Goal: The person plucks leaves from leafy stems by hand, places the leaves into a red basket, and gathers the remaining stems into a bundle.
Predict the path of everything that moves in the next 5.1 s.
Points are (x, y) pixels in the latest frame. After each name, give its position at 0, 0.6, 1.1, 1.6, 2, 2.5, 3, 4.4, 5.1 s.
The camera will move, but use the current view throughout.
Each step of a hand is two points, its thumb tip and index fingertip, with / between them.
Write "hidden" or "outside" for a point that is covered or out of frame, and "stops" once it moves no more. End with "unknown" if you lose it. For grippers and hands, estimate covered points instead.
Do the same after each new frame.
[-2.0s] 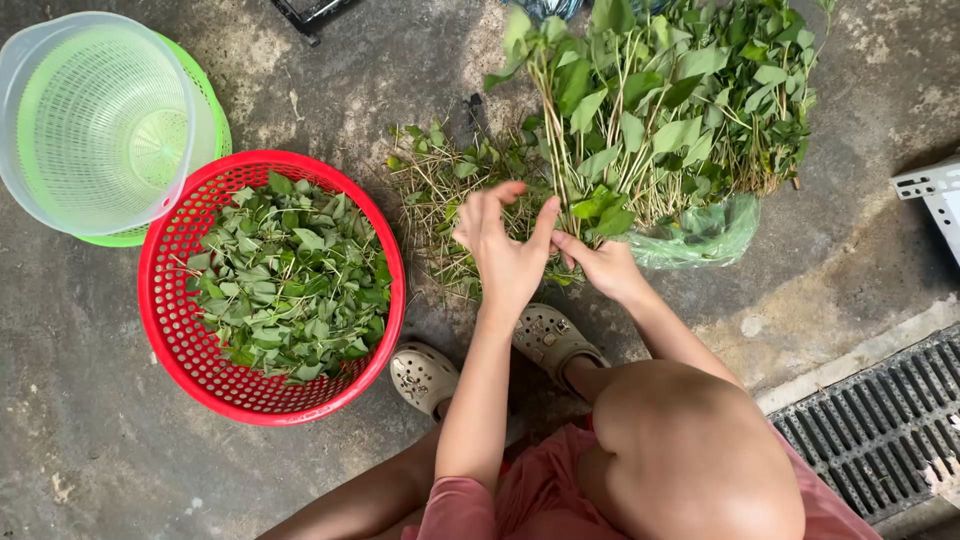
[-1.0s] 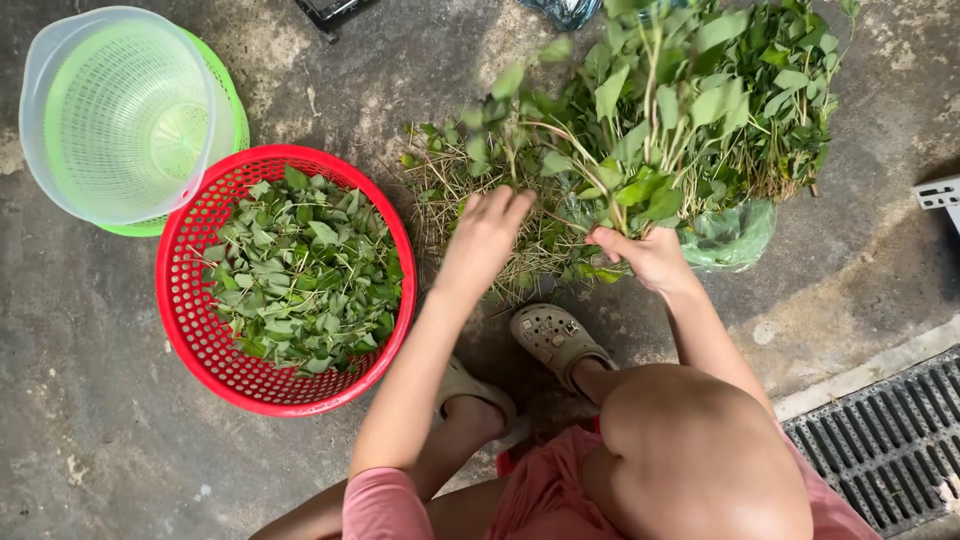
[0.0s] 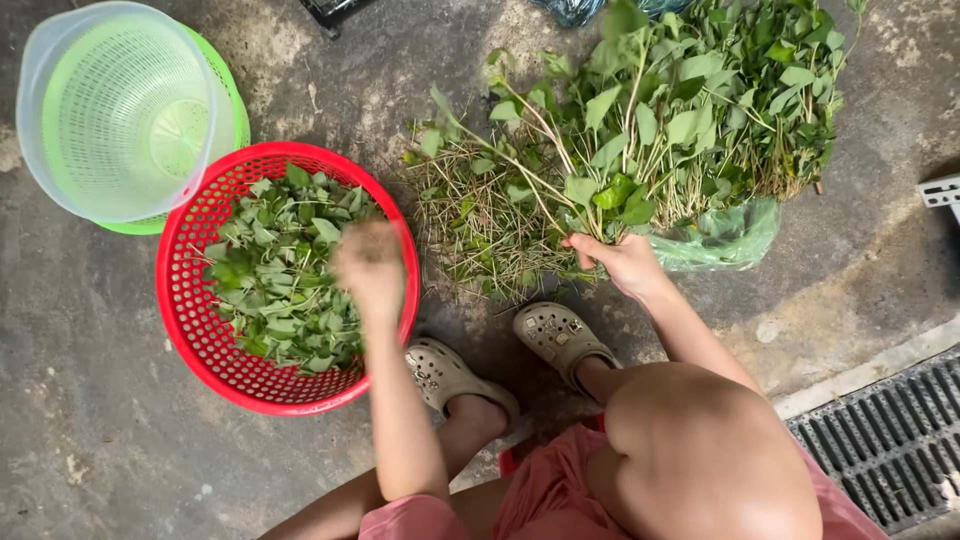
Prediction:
bunch of leafy green stems: (607, 143) (631, 130) (636, 126) (632, 124) (635, 131) (611, 135) (624, 141) (579, 133) (620, 136)
left hand: (392, 235)/(388, 231) (475, 212)/(436, 184) (525, 195)/(527, 191) (517, 213)/(508, 205) (486, 213)/(483, 209) (552, 215)/(548, 199) (512, 199)/(504, 190) (438, 227)/(455, 241) (552, 256)/(572, 228)
right hand: (576, 239)/(579, 258) (593, 222)/(591, 231) (609, 228)/(607, 219) (600, 219)/(597, 249) (592, 227)/(598, 257) (576, 227)/(561, 227) (579, 235)/(574, 242) (549, 246)/(547, 239) (567, 256)/(565, 247)

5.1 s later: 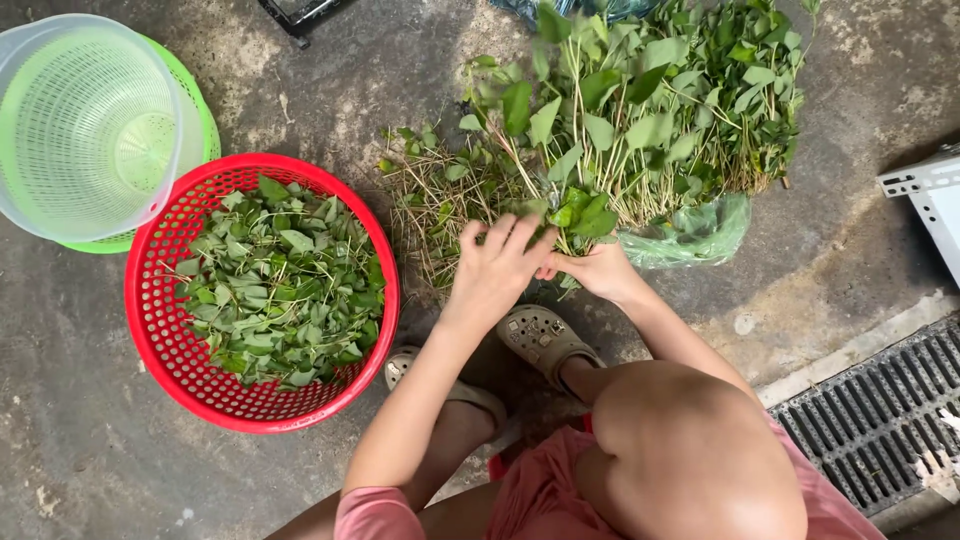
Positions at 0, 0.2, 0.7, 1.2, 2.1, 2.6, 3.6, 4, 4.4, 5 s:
bunch of leafy green stems: (588, 138) (588, 137) (605, 134) (621, 130) (592, 147) (619, 132) (580, 142) (595, 148) (600, 150) (612, 144)
left hand: (529, 257)/(546, 228) (528, 255)/(536, 232) (465, 218)/(469, 221) (492, 230)/(489, 226) (479, 201)/(472, 191) (465, 185)/(467, 178) (406, 225)/(408, 218) (448, 249)/(444, 244) (499, 236)/(506, 236) (519, 239)/(495, 225)
right hand: (544, 256)/(541, 248) (549, 248)/(548, 232) (564, 236)/(567, 223) (586, 226)/(583, 217) (564, 251)/(567, 239) (586, 226)/(581, 235) (561, 246)/(563, 255) (555, 241)/(551, 239) (556, 241)/(545, 236) (564, 234)/(556, 226)

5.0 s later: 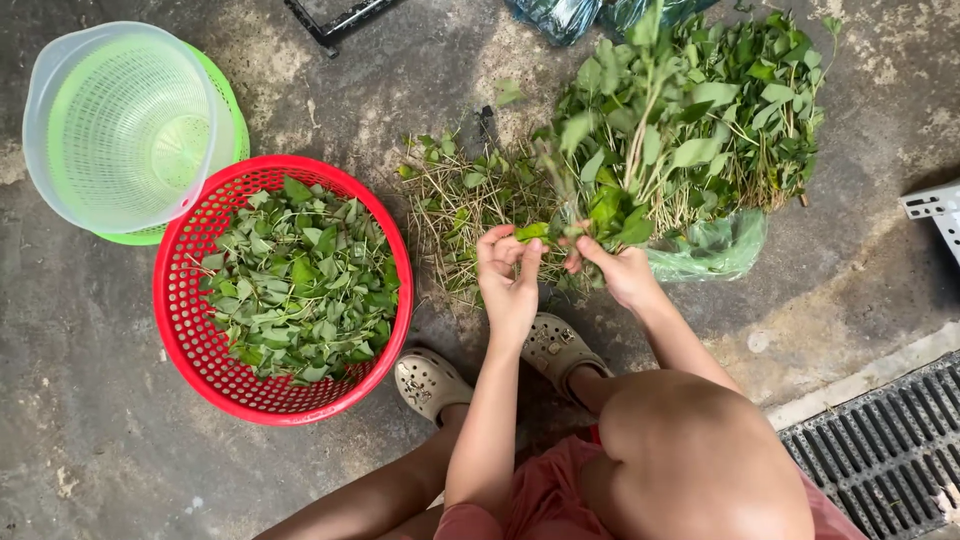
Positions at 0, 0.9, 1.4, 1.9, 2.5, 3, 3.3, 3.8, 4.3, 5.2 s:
bunch of leafy green stems: (633, 153) (661, 147) (669, 146) (668, 146) (675, 146) (653, 147) (624, 153) (623, 163) (638, 163) (645, 154)
left hand: (536, 243)/(513, 227) (533, 253)/(546, 248) (553, 251)/(550, 242) (481, 221)/(496, 224) (500, 253)/(509, 256) (385, 260)/(367, 257) (555, 254)/(562, 244) (547, 219)/(547, 212) (511, 229)/(493, 211) (555, 240)/(552, 225)
right hand: (581, 240)/(573, 232) (608, 217)/(602, 219) (623, 216)/(613, 219) (615, 213)/(603, 223) (627, 204)/(625, 208) (596, 233)/(593, 229) (580, 250)/(576, 222) (576, 258)/(576, 240) (581, 248)/(584, 234) (580, 246)/(582, 236)

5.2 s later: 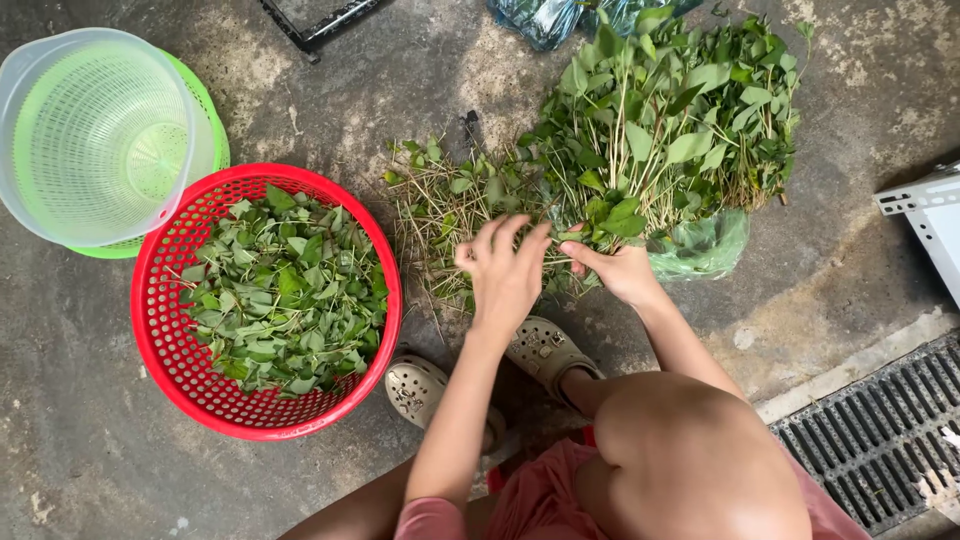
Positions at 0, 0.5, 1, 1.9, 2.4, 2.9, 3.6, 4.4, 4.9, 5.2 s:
bunch of leafy green stems: (630, 153) (618, 154) (634, 144) (635, 150) (616, 162) (609, 168) (574, 189) (622, 187) (598, 189) (585, 192)
left hand: (543, 240)/(540, 225) (377, 223)/(331, 210) (552, 259)/(545, 237) (518, 242)/(519, 232) (544, 251)/(542, 236) (544, 234)/(542, 228) (407, 241)/(409, 244) (567, 255)/(564, 255) (523, 251)/(527, 250) (404, 258)/(406, 253)
right hand: (568, 245)/(570, 235) (563, 244)/(560, 233) (590, 228)/(566, 233) (568, 238)/(571, 223) (554, 242)/(556, 229) (550, 248)/(550, 236) (531, 280)/(535, 241) (589, 231)/(579, 234) (565, 244)/(559, 237) (553, 247)/(543, 243)

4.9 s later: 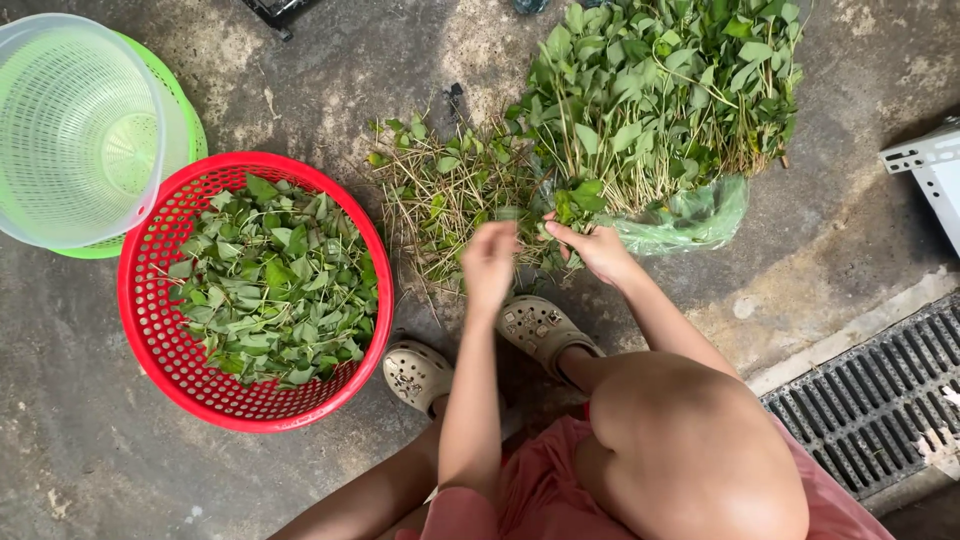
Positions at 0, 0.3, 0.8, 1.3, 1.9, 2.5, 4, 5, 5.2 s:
bunch of leafy green stems: (582, 165) (569, 169) (573, 160) (562, 167) (562, 167) (579, 167) (567, 180) (547, 189) (546, 187)
left hand: (508, 233)/(513, 232) (385, 250)/(387, 243) (531, 262)/(533, 252) (523, 230)/(525, 222) (381, 236)/(383, 233) (537, 257)/(532, 246) (545, 254)/(537, 250) (528, 233)/(517, 226) (527, 243)/(512, 221)
right hand: (550, 224)/(544, 217) (538, 228)/(529, 224) (549, 228)/(542, 224) (534, 240)/(531, 231) (540, 241)/(534, 231) (558, 198)/(544, 211) (554, 225)/(535, 232) (539, 245)/(533, 253) (539, 252)/(539, 255)

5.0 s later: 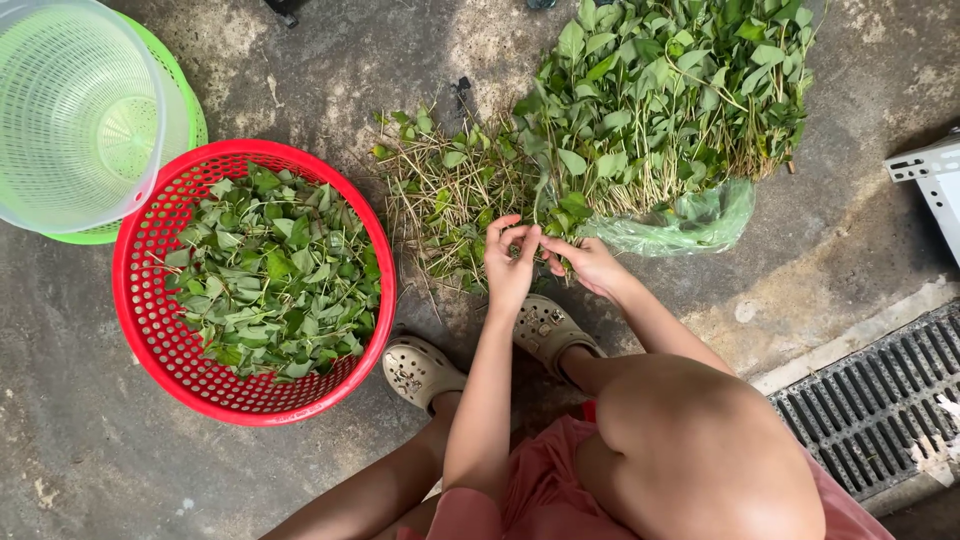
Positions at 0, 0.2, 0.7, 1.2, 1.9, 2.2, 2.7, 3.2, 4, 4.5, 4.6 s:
bunch of leafy green stems: (558, 183) (557, 182) (562, 178) (578, 161) (588, 135) (587, 127) (546, 165) (599, 137) (591, 153) (591, 142) (587, 137)
left hand: (538, 228)/(527, 220) (536, 238)/(521, 215) (428, 239)/(420, 217) (539, 221)/(538, 215) (517, 241)/(515, 235) (454, 227)/(461, 227) (472, 212)/(482, 179) (498, 234)/(499, 224) (476, 219)/(481, 218) (529, 237)/(536, 220) (522, 241)/(537, 217)
right hand: (548, 240)/(541, 248) (548, 248)/(547, 251) (553, 246)/(545, 257) (571, 229)/(562, 231) (574, 230)/(571, 227) (569, 225)/(566, 224) (548, 255)/(543, 252) (585, 204)/(571, 202) (573, 223)/(574, 235) (566, 230)/(563, 224) (568, 228)/(566, 235)

